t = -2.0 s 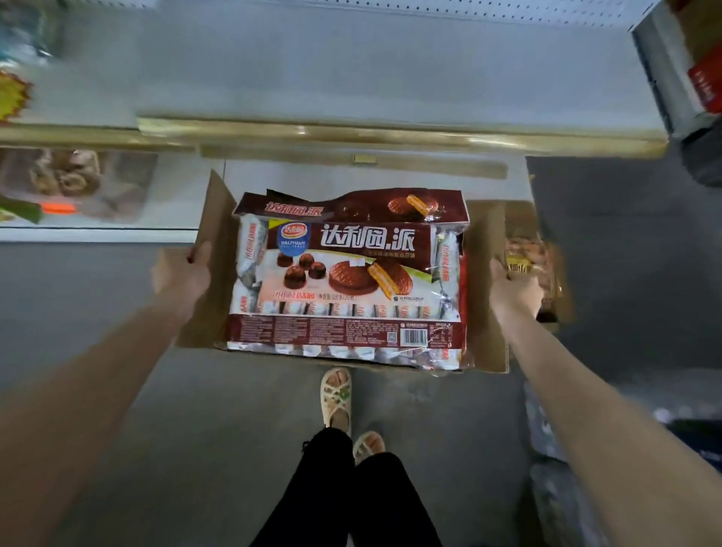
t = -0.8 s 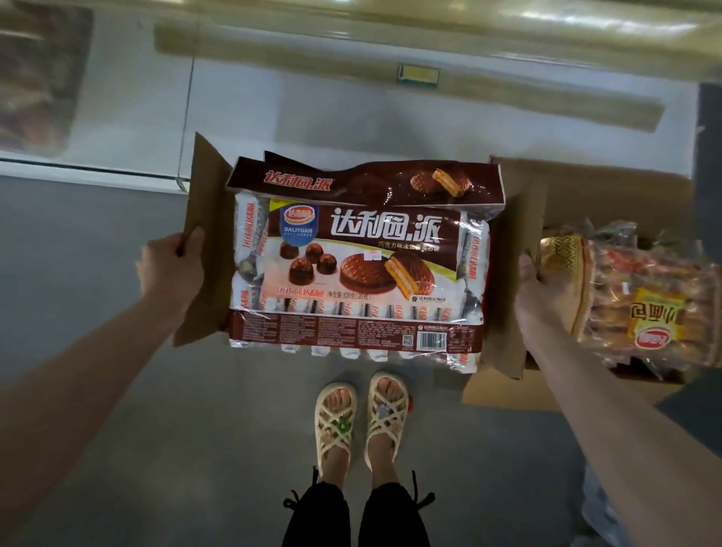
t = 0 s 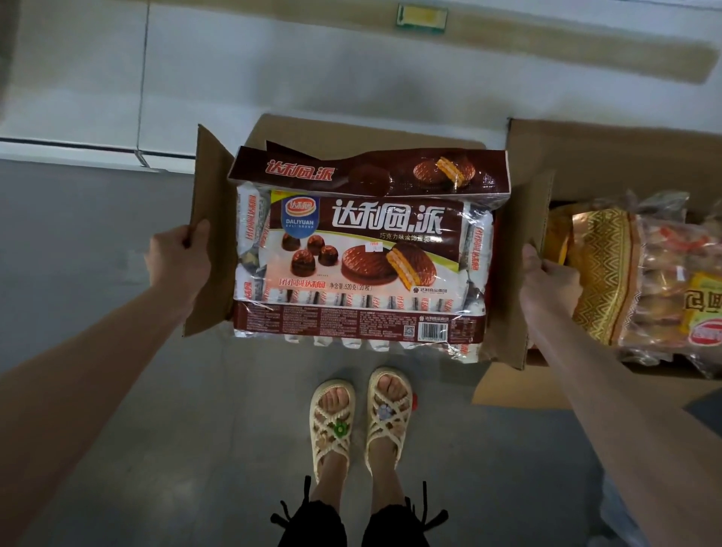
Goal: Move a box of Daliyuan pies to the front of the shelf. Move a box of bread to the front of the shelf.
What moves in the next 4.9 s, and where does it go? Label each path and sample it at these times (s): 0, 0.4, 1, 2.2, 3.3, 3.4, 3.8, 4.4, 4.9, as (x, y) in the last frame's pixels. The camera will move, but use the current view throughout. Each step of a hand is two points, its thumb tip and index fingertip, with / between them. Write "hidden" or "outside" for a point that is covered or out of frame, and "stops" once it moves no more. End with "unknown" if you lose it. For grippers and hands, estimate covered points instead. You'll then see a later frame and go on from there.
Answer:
cardboard box of Daliyuan chocolate pies: (363, 257) (374, 258) (377, 259) (386, 376) hidden hidden hidden hidden hidden
left hand: (201, 219)/(208, 250) (225, 227)/(230, 247) (235, 230)/(243, 252) (17, 68)/(21, 53) unknown
right hand: (531, 244)/(517, 273) (527, 246)/(512, 270) (529, 244)/(514, 264) outside unknown

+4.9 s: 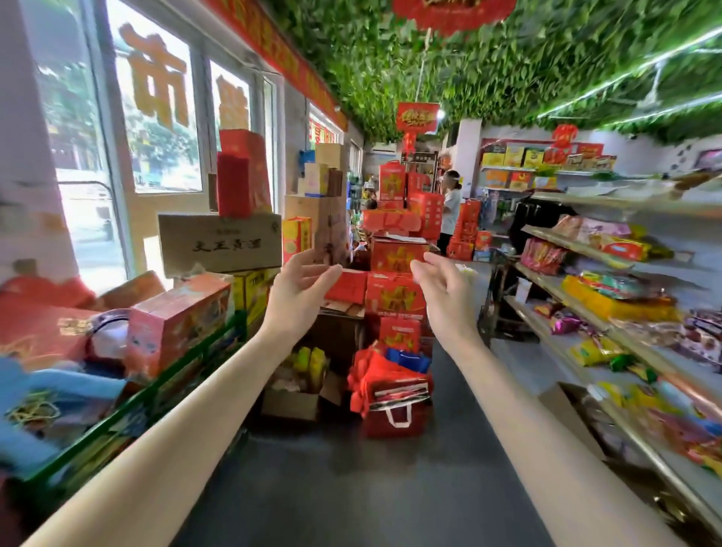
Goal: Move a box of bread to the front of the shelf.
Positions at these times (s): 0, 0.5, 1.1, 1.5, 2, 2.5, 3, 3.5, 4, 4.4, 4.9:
left hand: (338, 264)/(318, 247) (315, 224)/(302, 215) (305, 228)/(298, 225) (305, 243)/(299, 242) (301, 278)/(296, 280) (302, 321)/(298, 324) (303, 346)/(292, 350) (306, 353)/(295, 356) (307, 352)/(296, 355) (306, 354)/(294, 356) (295, 349)/(283, 352)
right hand: (414, 261)/(420, 253) (354, 223)/(359, 219) (329, 227)/(332, 227) (327, 241)/(329, 242) (319, 278)/(322, 280) (320, 322)/(324, 326) (325, 355)/(331, 362) (330, 368)/(337, 379) (332, 370)/(340, 384) (333, 368)/(340, 383) (322, 349)/(329, 361)

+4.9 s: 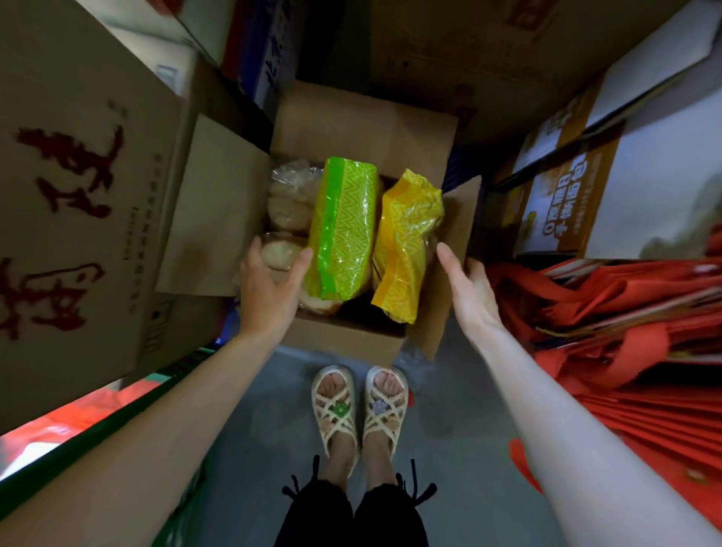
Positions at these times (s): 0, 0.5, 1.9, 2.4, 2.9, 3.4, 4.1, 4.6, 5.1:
open cardboard box of bagged bread: (344, 239) (344, 239) (346, 236) (352, 236) (348, 238) (353, 264) (355, 393) outside hidden
yellow bag of soft bread: (406, 245) (406, 245) (407, 240) (414, 244) (411, 246) (446, 276) (607, 484) hidden hidden
left hand: (307, 246)/(253, 232) (233, 237)/(176, 223) (228, 261)/(212, 266) (241, 216)/(247, 212) (230, 211)/(235, 231) (196, 241)/(202, 275) outside unknown
right hand: (444, 240)/(462, 251) (367, 239)/(434, 236) (374, 242)/(435, 239) (434, 239)/(428, 245) (451, 245)/(438, 259) (517, 277)/(495, 312) outside unknown

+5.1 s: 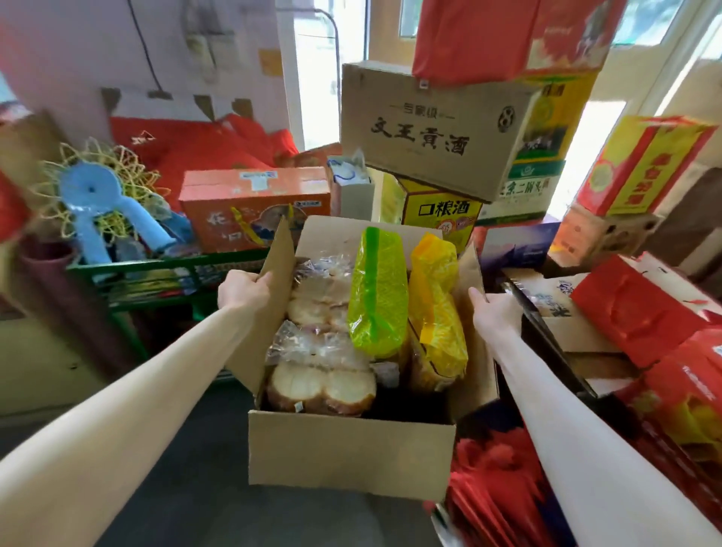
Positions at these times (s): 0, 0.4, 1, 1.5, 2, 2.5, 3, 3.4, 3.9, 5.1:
open cardboard box of bagged bread: (361, 350) (374, 436) outside hidden hidden hidden hidden hidden hidden hidden
yellow bag of soft bread: (437, 310) (399, 317) (174, 425) outside hidden hidden hidden hidden hidden hidden
left hand: (268, 268)/(267, 284) (186, 363)/(187, 381) outside unknown
right hand: (473, 286)/(472, 314) (430, 283)/(434, 309) (183, 373)/(208, 415) outside unknown

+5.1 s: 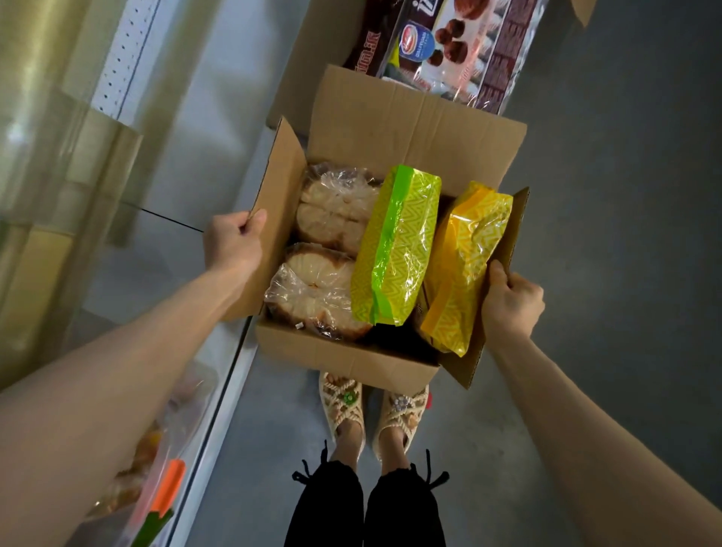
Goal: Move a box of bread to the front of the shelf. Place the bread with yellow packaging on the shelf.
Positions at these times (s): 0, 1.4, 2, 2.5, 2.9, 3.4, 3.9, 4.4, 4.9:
left hand: (259, 209)/(254, 239) (300, 235)/(277, 215) unknown
right hand: (500, 262)/(497, 296) (515, 253)/(532, 242) unknown

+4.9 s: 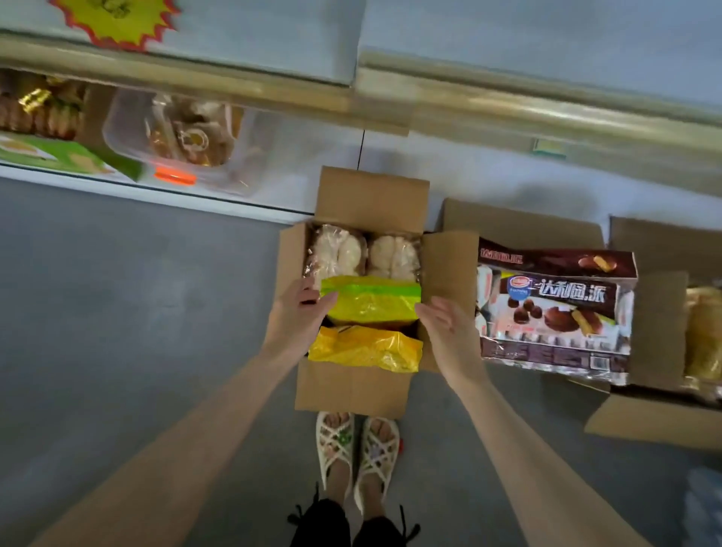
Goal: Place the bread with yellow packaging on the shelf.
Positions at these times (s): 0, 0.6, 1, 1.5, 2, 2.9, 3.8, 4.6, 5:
yellow bag of soft bread: (365, 348) (365, 348) (369, 347) (374, 357) (382, 378) hidden hidden hidden hidden
left hand: (335, 294)/(317, 283) (354, 337)/(315, 318) (349, 339)/(325, 318) (346, 341)/(337, 347) (308, 315)/(288, 348) unknown
right hand: (416, 304)/(427, 296) (379, 338)/(413, 325) (387, 343)/(397, 335) (397, 350)/(407, 357) (440, 322)/(464, 350) unknown

